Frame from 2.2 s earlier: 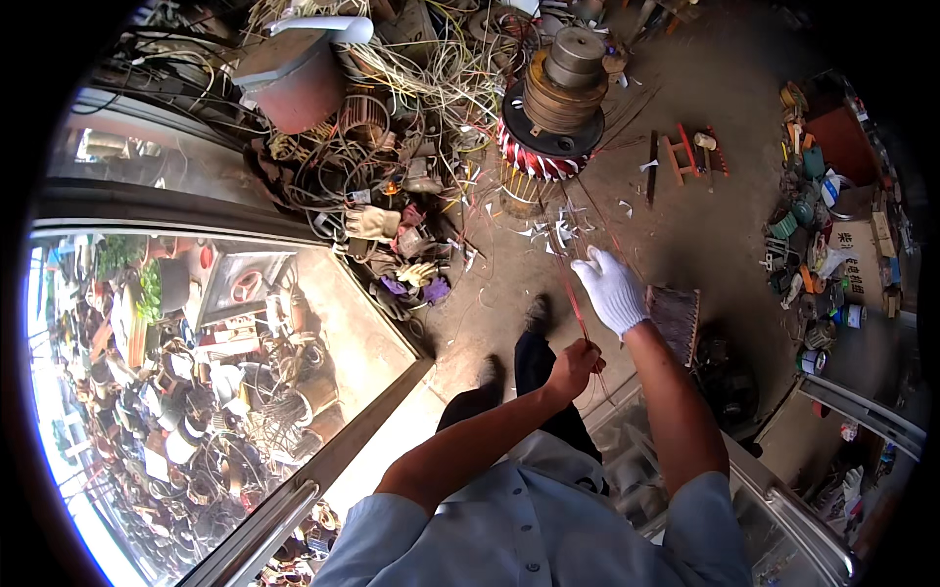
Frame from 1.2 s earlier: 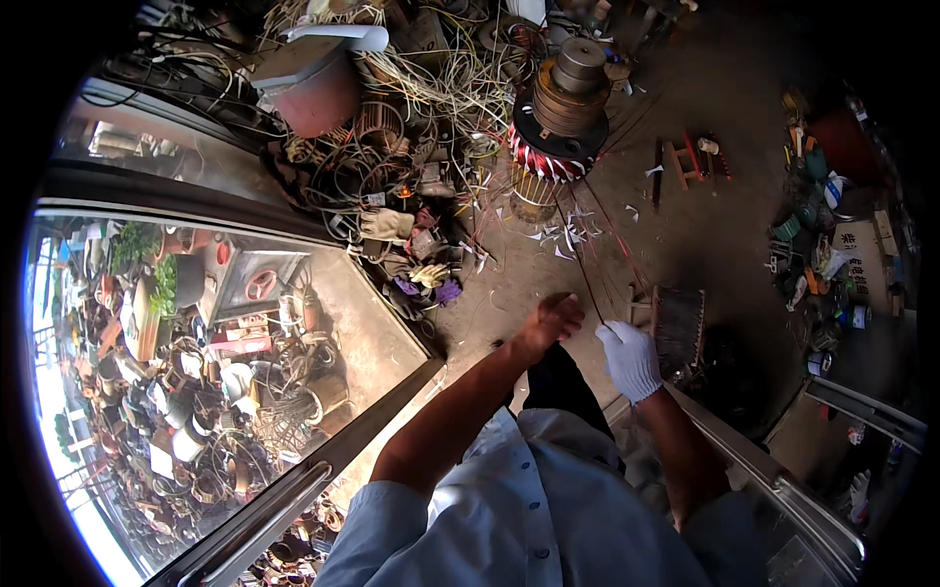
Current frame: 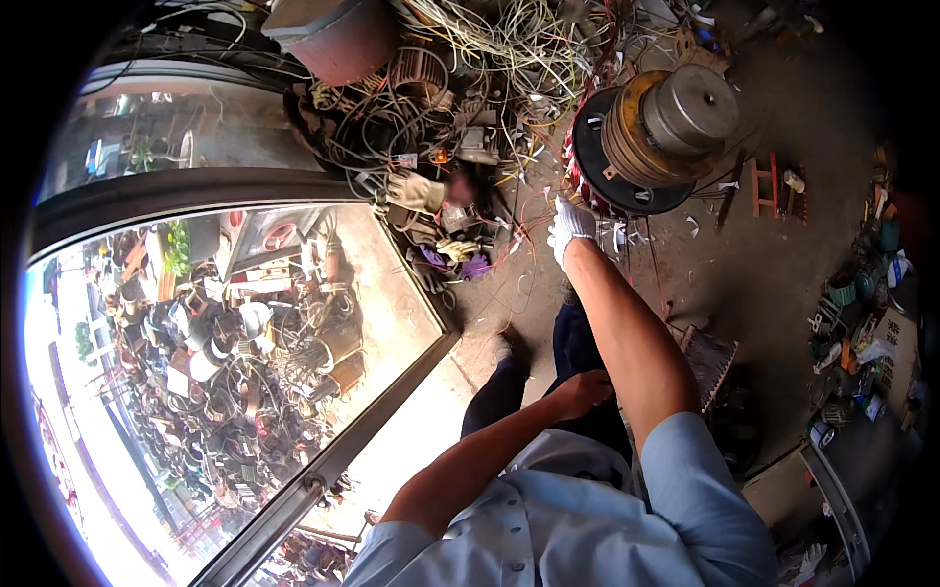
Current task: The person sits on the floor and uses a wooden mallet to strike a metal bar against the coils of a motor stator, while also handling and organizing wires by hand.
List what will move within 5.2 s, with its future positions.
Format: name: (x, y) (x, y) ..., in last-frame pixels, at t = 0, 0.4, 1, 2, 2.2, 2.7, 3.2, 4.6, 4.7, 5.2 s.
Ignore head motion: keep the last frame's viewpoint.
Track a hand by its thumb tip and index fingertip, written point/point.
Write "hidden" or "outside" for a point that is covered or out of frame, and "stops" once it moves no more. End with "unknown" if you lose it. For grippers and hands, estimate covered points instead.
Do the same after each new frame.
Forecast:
long copper wire bundle: (595, 286) (576, 281) (555, 336) (519, 308) (572, 272) (593, 290) (562, 326) (583, 303) (578, 313) (544, 277)
left hand: (604, 397)/(613, 383) (545, 355)/(546, 345) (489, 418)/(497, 404) (473, 375)/(477, 367) (481, 418)/(490, 408) (443, 355)/(455, 357) (574, 289)/(571, 299) (542, 320)/(546, 331) (564, 307)/(567, 323) (526, 312)/(532, 301)
right hand: (553, 197)/(553, 206) (571, 203)/(554, 205) (553, 329)/(547, 339) (549, 291)/(550, 295) (576, 205)/(577, 209) (573, 217)/(576, 227) (518, 418)/(527, 412) (574, 338)/(567, 344) (555, 374)/(552, 381) (582, 385)/(581, 374)

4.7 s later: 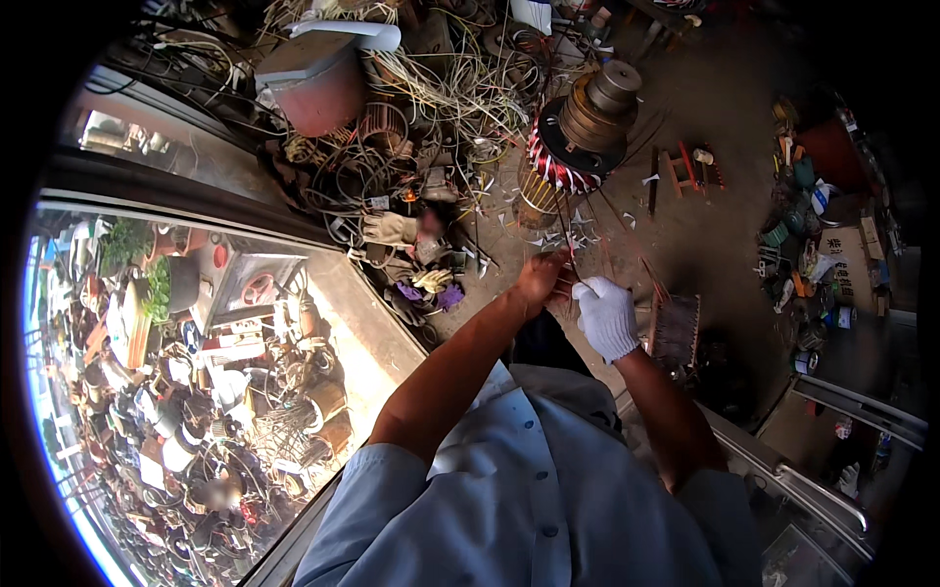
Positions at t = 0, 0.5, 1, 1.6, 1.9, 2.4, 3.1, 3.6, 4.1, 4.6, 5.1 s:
long copper wire bundle: (573, 267) (540, 244) (567, 266) (570, 275) (554, 294) (535, 256) (535, 285) (545, 285) (533, 255) (586, 270) (576, 281)
left hand: (565, 252)/(570, 266) (538, 260)/(538, 256) (566, 310)/(561, 298) (562, 299)/(558, 302) (564, 266)/(556, 269) (537, 275)/(548, 282) (504, 293)/(510, 301) (554, 240)/(559, 249) (518, 284)/(514, 287) (581, 299)/(567, 290) (569, 263)/(571, 274)
right hand: (579, 285)/(577, 298) (602, 287)/(598, 285) (547, 221)/(554, 222) (573, 285)/(569, 286) (571, 362)/(567, 366) (546, 208)/(534, 212) (563, 206)/(554, 214) (548, 312)/(540, 323) (551, 221)/(555, 225) (567, 207)/(574, 210) (582, 306)/(590, 311)

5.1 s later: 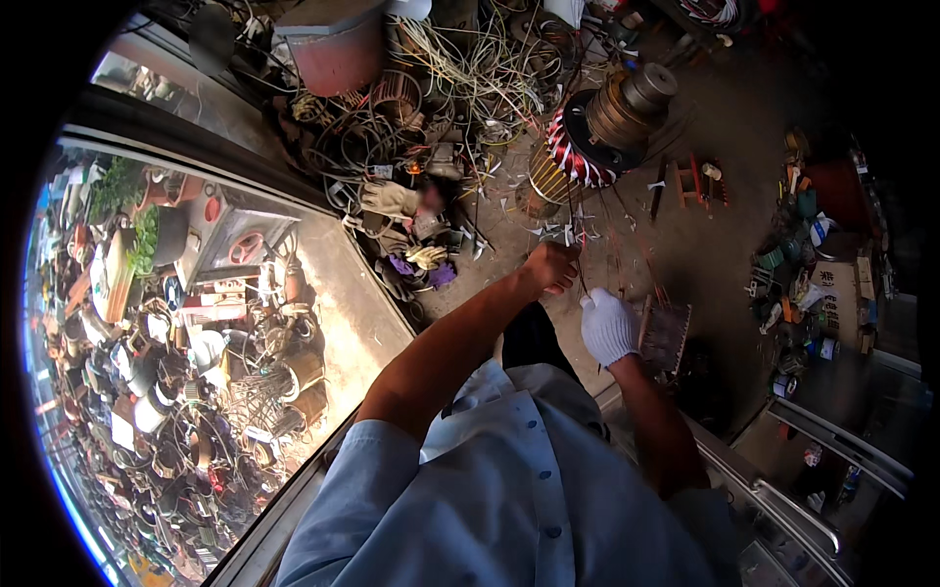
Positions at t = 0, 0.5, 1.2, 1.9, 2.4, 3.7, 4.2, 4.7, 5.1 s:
long copper wire bundle: (579, 271) (535, 226) (540, 277) (558, 311) (578, 259) (526, 208) (535, 229) (587, 258) (573, 260)
left hand: (573, 253)/(573, 264) (540, 232)/(545, 241) (517, 269)/(512, 273) (570, 267)/(566, 273) (587, 261)/(589, 273) (541, 196)/(536, 178) (523, 236)/(515, 242) (563, 248)/(560, 219) (577, 219)/(580, 229)
right hand: (584, 298)/(591, 304) (623, 321)/(616, 323) (556, 200)/(545, 206) (561, 352)/(553, 362) (641, 330)/(629, 332) (588, 231)/(594, 241) (549, 185)/(546, 194) (565, 219)/(564, 224) (581, 295)/(579, 305)

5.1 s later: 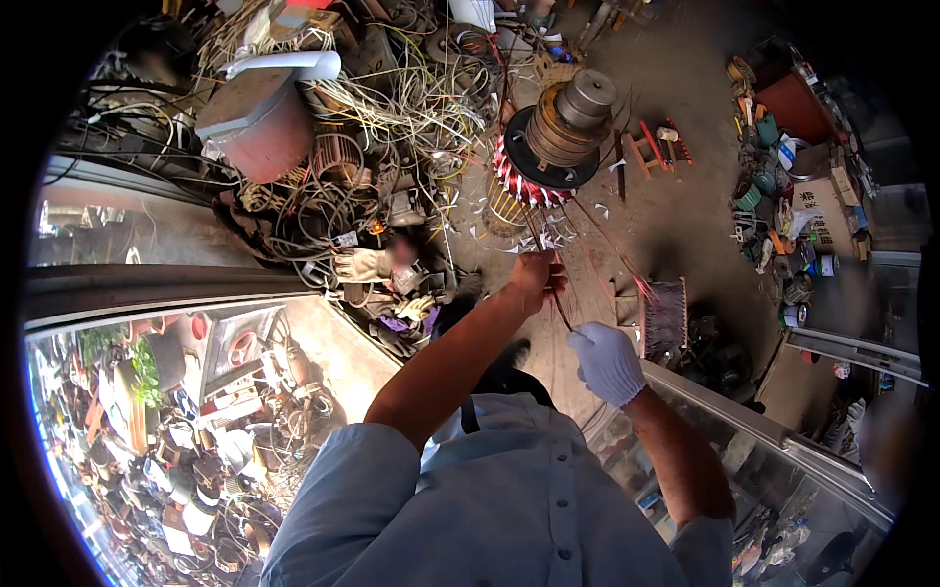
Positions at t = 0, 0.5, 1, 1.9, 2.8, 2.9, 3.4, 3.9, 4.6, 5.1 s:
long copper wire bundle: (557, 301) (486, 243) (482, 217) (553, 282) (460, 220) (489, 254) (539, 267) (549, 298) (463, 201) (498, 268)
left hand: (551, 252)/(556, 261) (489, 244)/(498, 246) (468, 291)/(480, 296) (547, 219)/(560, 231) (442, 297)/(453, 295) (451, 307)/(460, 302) (499, 267)/(500, 268) (561, 286)/(557, 278) (455, 266)/(457, 261) (477, 304)/(470, 242)
right hand: (572, 341)/(573, 349) (663, 382)/(653, 385) (511, 204)/(505, 210) (577, 319)/(579, 328) (516, 195)/(510, 207) (514, 193)/(512, 207) (533, 239)/(526, 244) (587, 359)/(578, 368) (542, 192)/(526, 210) (508, 217)/(506, 223)

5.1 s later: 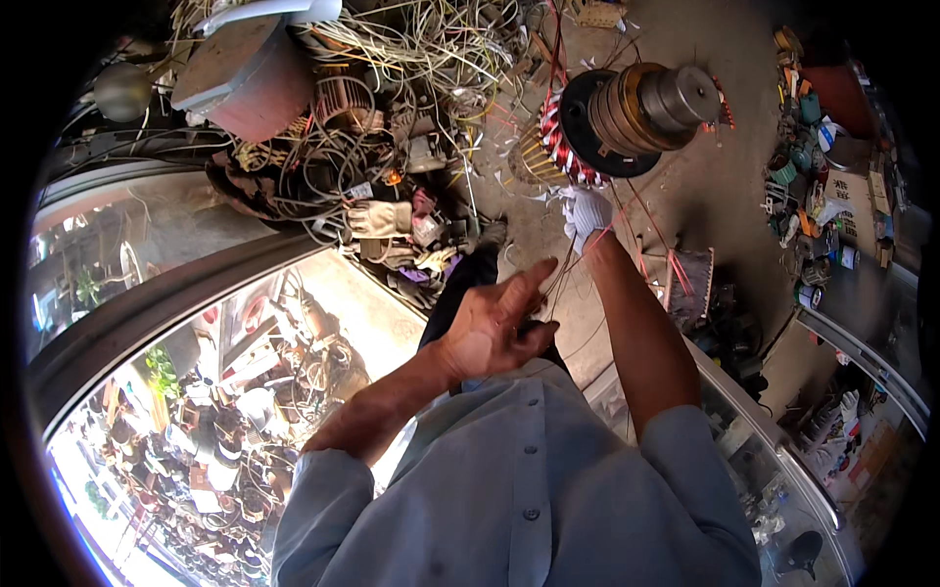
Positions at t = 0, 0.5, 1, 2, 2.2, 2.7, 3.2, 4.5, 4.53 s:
long copper wire bundle: (566, 271) (613, 290) (526, 157) (427, 158) (485, 188) (427, 170) stops
long copper wire bundle: hidden hidden (617, 272) (617, 272) (617, 272) (572, 247) (500, 235) (530, 244) (530, 243)
left hand: (546, 330)/(548, 262) (592, 299)/(608, 257) (540, 169)/(540, 174) (421, 141)/(435, 150) (497, 189)/(504, 193) (593, 233)/(591, 243) (482, 297)/(468, 288) (485, 302)/(479, 295) (485, 307)/(478, 300)
right hand: (569, 184)/(567, 193) (631, 330)/(612, 333) (679, 474)/(655, 462) (664, 331)/(651, 326) (672, 348)/(660, 341) (706, 415)/(696, 404) (721, 413)/(712, 404) (754, 335)/(745, 332) (760, 331)/(751, 329)

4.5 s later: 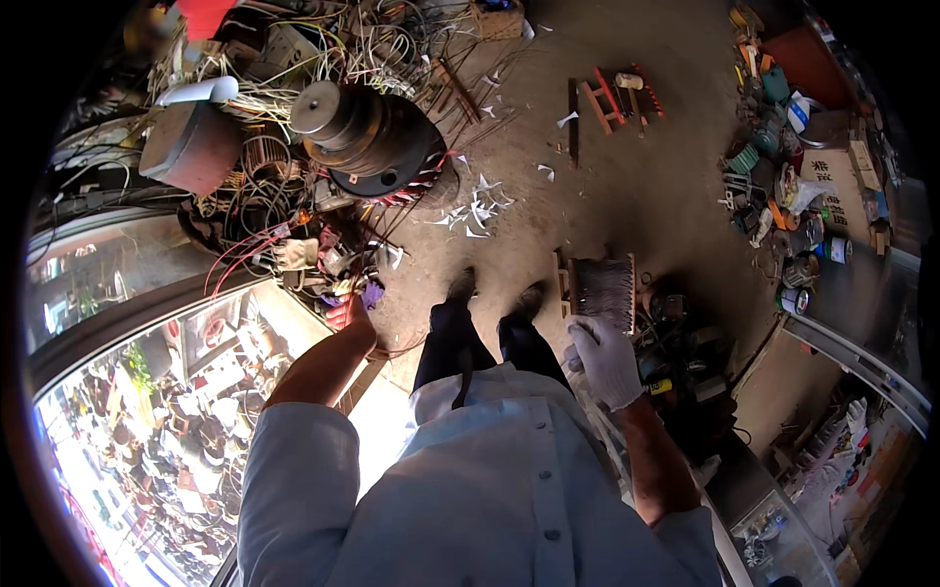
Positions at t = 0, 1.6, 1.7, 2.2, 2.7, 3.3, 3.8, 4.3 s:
long copper wire bundle: (372, 273) (411, 291) stops
wooden folding stool with woven seat: (599, 293) (599, 293) (599, 293) (599, 293) (599, 293) (599, 293) (602, 251) (616, 250)
left hand: (339, 334)/(331, 328) (530, 262)/(525, 273) (554, 280)/(550, 287) (542, 310)/(540, 317) (527, 309)/(528, 323) (593, 288)/(597, 297) (535, 295)/(522, 294) (518, 305)/(505, 298)
right hand: (573, 330)/(566, 328) (598, 151)/(601, 145) (602, 152)/(599, 147) (579, 148)/(584, 144) (656, 175)/(661, 176) (632, 157)/(633, 147) (604, 247)/(596, 238) (624, 258)/(620, 252)

